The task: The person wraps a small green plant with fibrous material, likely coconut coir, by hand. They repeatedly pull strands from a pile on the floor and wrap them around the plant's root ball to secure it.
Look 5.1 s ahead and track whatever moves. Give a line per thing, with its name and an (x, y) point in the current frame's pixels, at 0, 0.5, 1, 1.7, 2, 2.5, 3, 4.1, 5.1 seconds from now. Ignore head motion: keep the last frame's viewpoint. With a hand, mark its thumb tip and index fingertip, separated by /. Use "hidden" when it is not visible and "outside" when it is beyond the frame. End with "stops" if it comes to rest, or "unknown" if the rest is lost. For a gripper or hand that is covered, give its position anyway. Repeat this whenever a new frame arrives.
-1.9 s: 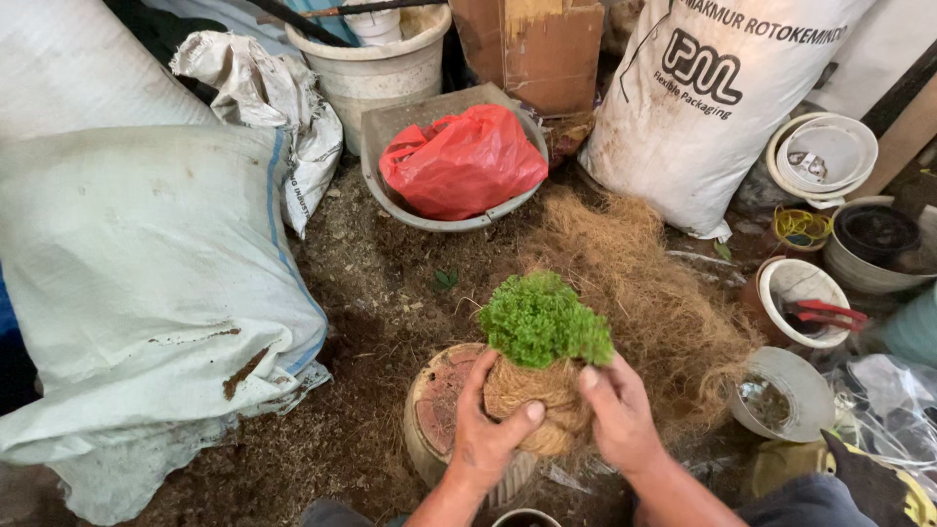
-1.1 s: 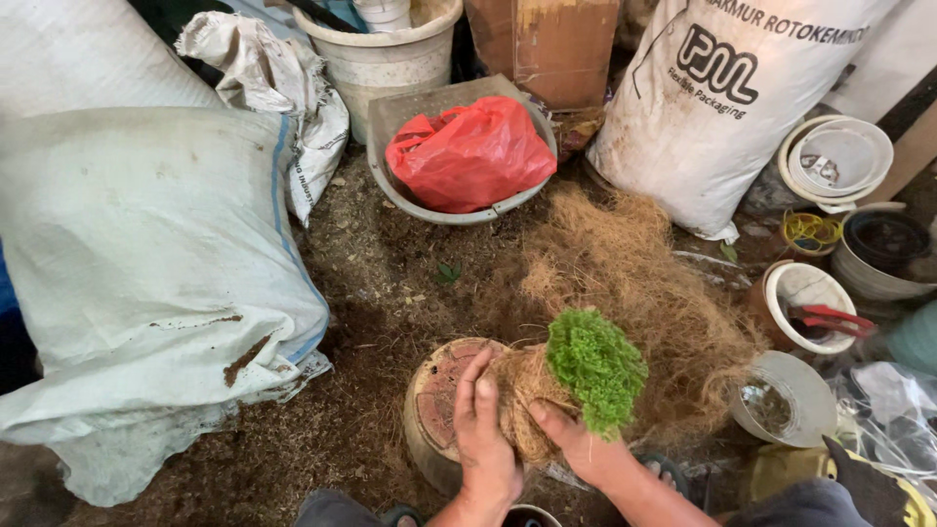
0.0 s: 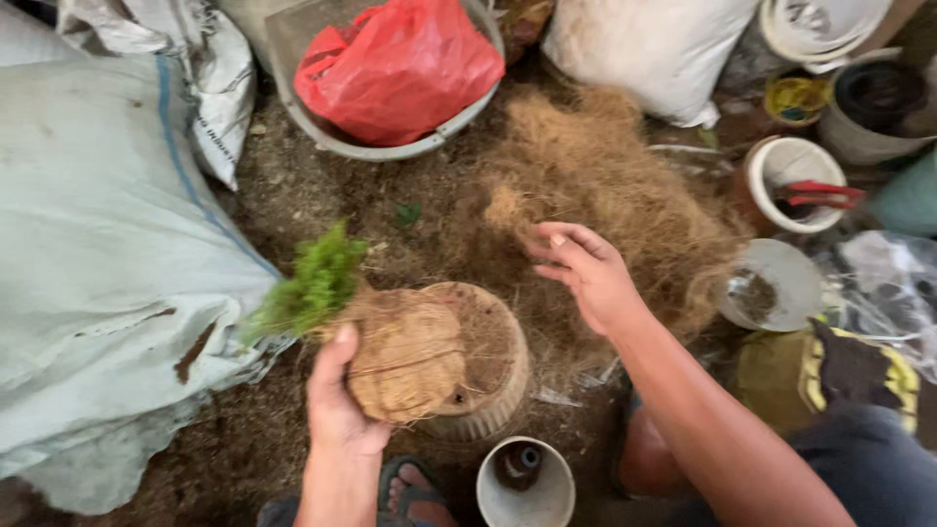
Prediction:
green plant with coir-wrapped root ball: (378, 340) (360, 349) (398, 337) (420, 332) (427, 327) (428, 333) (420, 351) (428, 401) (519, 346)
left hand: (347, 329)/(377, 309) (326, 339)/(356, 322) (370, 322)/(392, 311) (398, 314)/(428, 311) (407, 313)/(424, 304) (410, 316)/(427, 308) (404, 340)/(398, 336) (427, 363)/(429, 355) (504, 345)/(518, 303)
right hand: (556, 236)/(538, 224) (489, 391)/(495, 336) (600, 286)/(606, 258) (580, 374)/(577, 345) (589, 350)/(585, 345) (606, 345)/(597, 323) (584, 335)/(583, 329) (596, 310)/(597, 306) (749, 253)/(732, 224)

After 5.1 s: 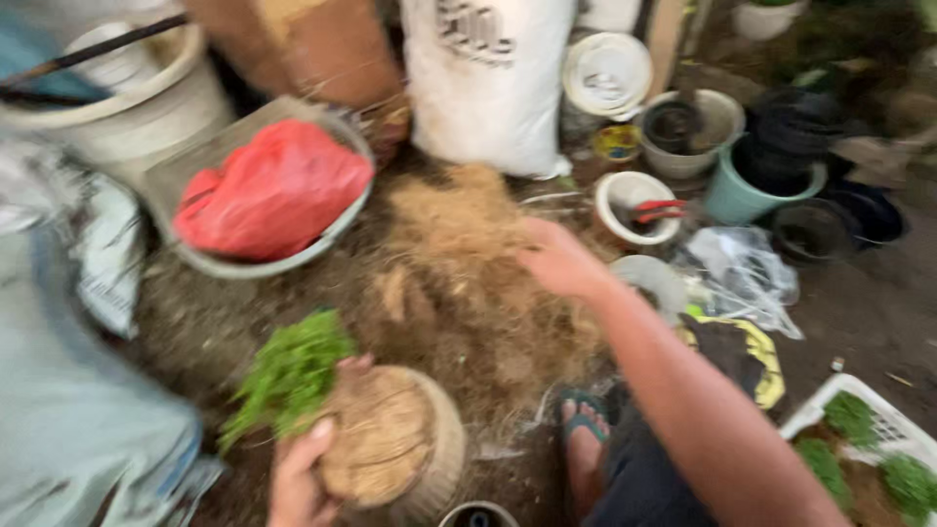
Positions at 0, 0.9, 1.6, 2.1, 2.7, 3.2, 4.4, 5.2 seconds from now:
green plant with coir-wrapped root ball: (351, 417) (408, 433) (409, 437) (356, 453) (344, 446) (380, 444) (442, 436) (444, 440)
tuft of brown coir fibers: hidden (515, 249) (437, 345) (476, 293) (388, 348) (404, 365) (460, 361) (434, 312)
left hand: (328, 428)/(344, 374) (376, 434)/(407, 403) (373, 447)/(406, 412) (308, 461)/(333, 376) (294, 451)/(343, 376) (344, 452)/(386, 383) (412, 459)/(383, 435) (421, 458)/(421, 416)
right hand: (512, 253)/(491, 235) (530, 256)/(509, 238) (446, 329)/(448, 329) (513, 249)/(523, 233) (441, 348)/(432, 340) (436, 364)/(413, 357) (433, 335)/(448, 347) (437, 327)/(427, 314)

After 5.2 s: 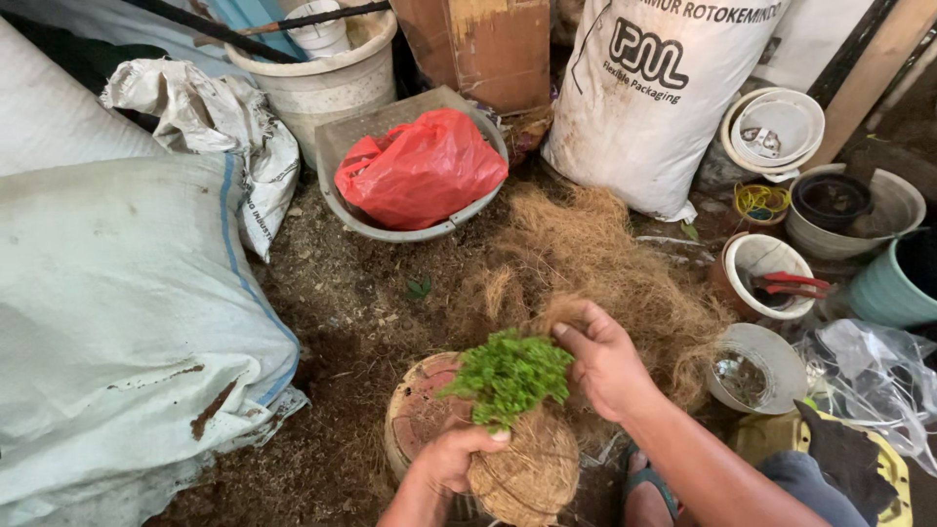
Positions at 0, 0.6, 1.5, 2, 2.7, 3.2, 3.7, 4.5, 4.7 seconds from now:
green plant with coir-wrapped root ball: (520, 435) (499, 415) (501, 414) (430, 381) (506, 407) (458, 369) (470, 370) (484, 371) (484, 369)
tuft of brown coir fibers: (559, 312) (709, 260) (585, 314) (509, 346) (548, 319) (572, 301) (488, 381) (474, 366) (475, 370)
left hand: (499, 441)/(502, 405) (490, 408)/(484, 392) (478, 401)/(505, 392) (400, 366)/(421, 308) (482, 398)/(501, 377) (444, 351)/(460, 357) (455, 353)/(451, 361) (493, 390)/(448, 375) (501, 383)/(453, 362)
right hand: (558, 326)/(552, 312) (755, 240)/(753, 231) (541, 377)/(520, 317) (565, 373)/(555, 312) (525, 360)/(512, 346) (584, 297)/(573, 291) (512, 401)/(511, 394) (503, 401)/(501, 353) (501, 407)/(498, 358)

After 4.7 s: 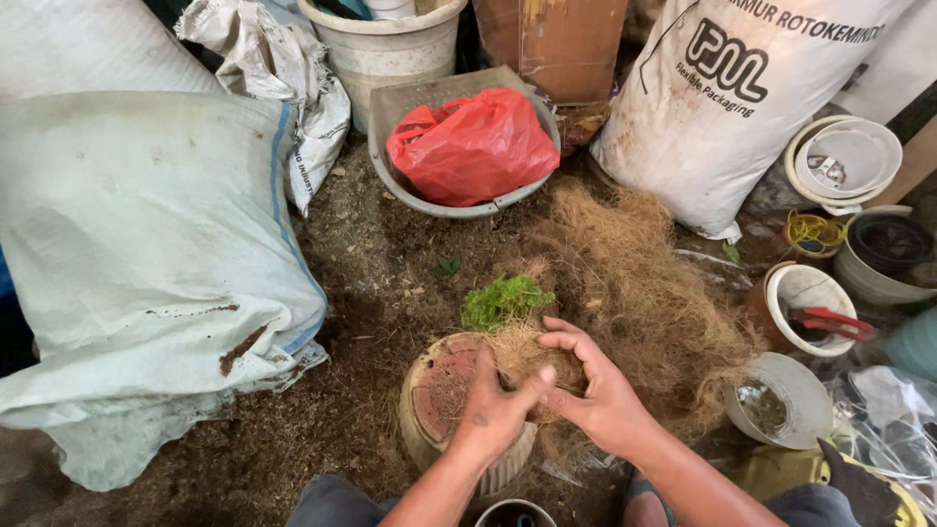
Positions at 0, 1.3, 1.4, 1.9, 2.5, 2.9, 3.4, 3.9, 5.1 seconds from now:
green plant with coir-wrapped root ball: (527, 351) (527, 351) (528, 351) (529, 354) (541, 361) (536, 361) (574, 317) (531, 352) (492, 349)
left hand: (545, 367)/(491, 341) (531, 370)/(478, 351) (528, 366)/(484, 351) (519, 374)/(487, 363) (517, 375)/(487, 348) (502, 368)/(489, 359) (578, 466)/(560, 415) (522, 370)/(477, 350) (460, 340)/(486, 332)
right hand: (542, 391)/(543, 342) (574, 378)/(585, 372) (573, 375)/(584, 368) (588, 361)/(579, 328) (618, 355)/(581, 327) (575, 382)/(568, 330) (591, 344)/(618, 303) (549, 393)/(579, 334) (576, 343)/(563, 327)

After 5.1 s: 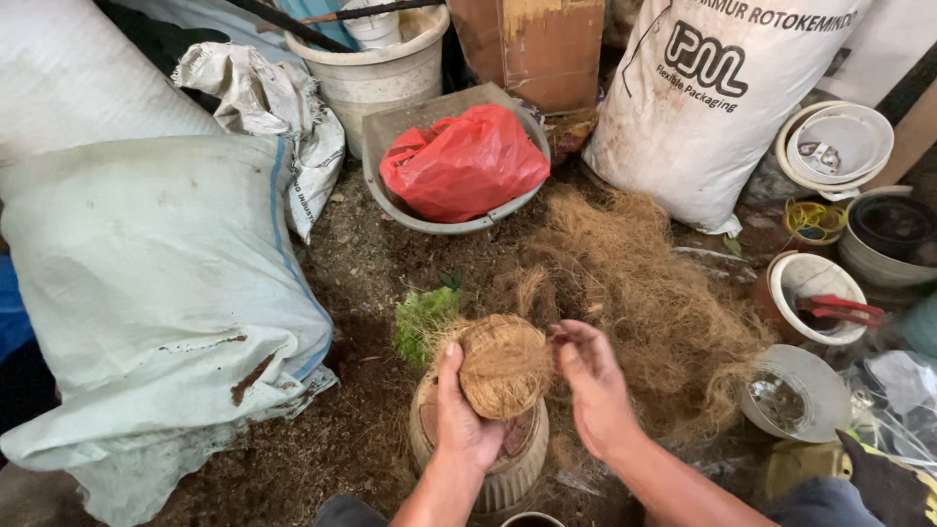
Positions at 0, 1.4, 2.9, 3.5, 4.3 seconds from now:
green plant with coir-wrapped root ball: (488, 356) (503, 360) (498, 353) (529, 377) (516, 373)
left hand: (455, 348)/(483, 340) (485, 373)/(515, 348) (473, 352)/(484, 342) (494, 360)/(498, 360) (487, 361)/(468, 369)
right hand: (568, 344)/(556, 329) (534, 384)/(528, 366) (532, 436)/(527, 425) (557, 336)/(542, 335) (535, 422)/(516, 363)

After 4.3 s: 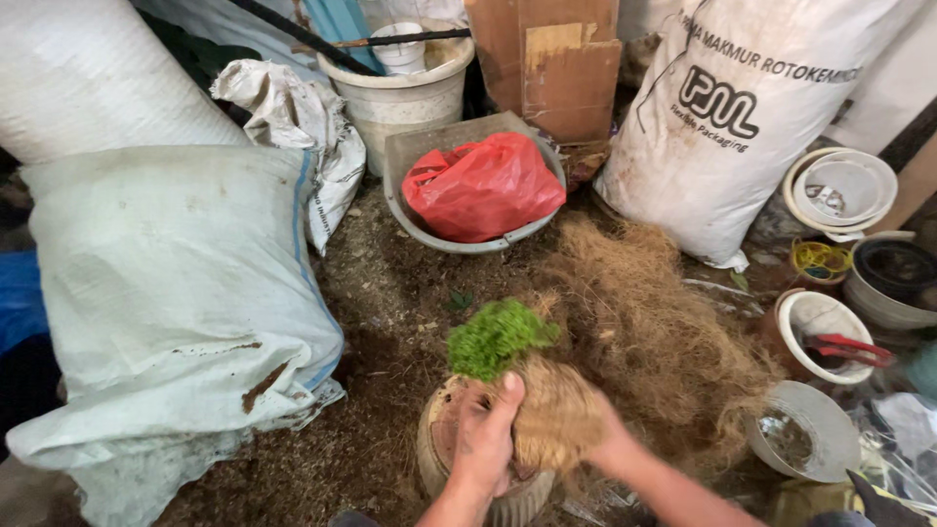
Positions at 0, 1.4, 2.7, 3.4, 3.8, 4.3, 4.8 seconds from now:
green plant with coir-wrapped root ball: (536, 392) (550, 403) (542, 396) (520, 381) (552, 410) (539, 405) (526, 384)
left hand: (512, 378)/(485, 385) (531, 380)/(529, 388) (540, 394)/(503, 396) (483, 368)/(513, 366) (505, 386)/(524, 387) (512, 380)/(545, 384) (518, 378)/(492, 379)
right hand: (552, 444)/(535, 383) (586, 363)/(575, 360) (583, 411)/(575, 403) (594, 458)/(585, 446) (594, 363)/(587, 362) (575, 361)/(567, 363) (584, 410)/(576, 398)

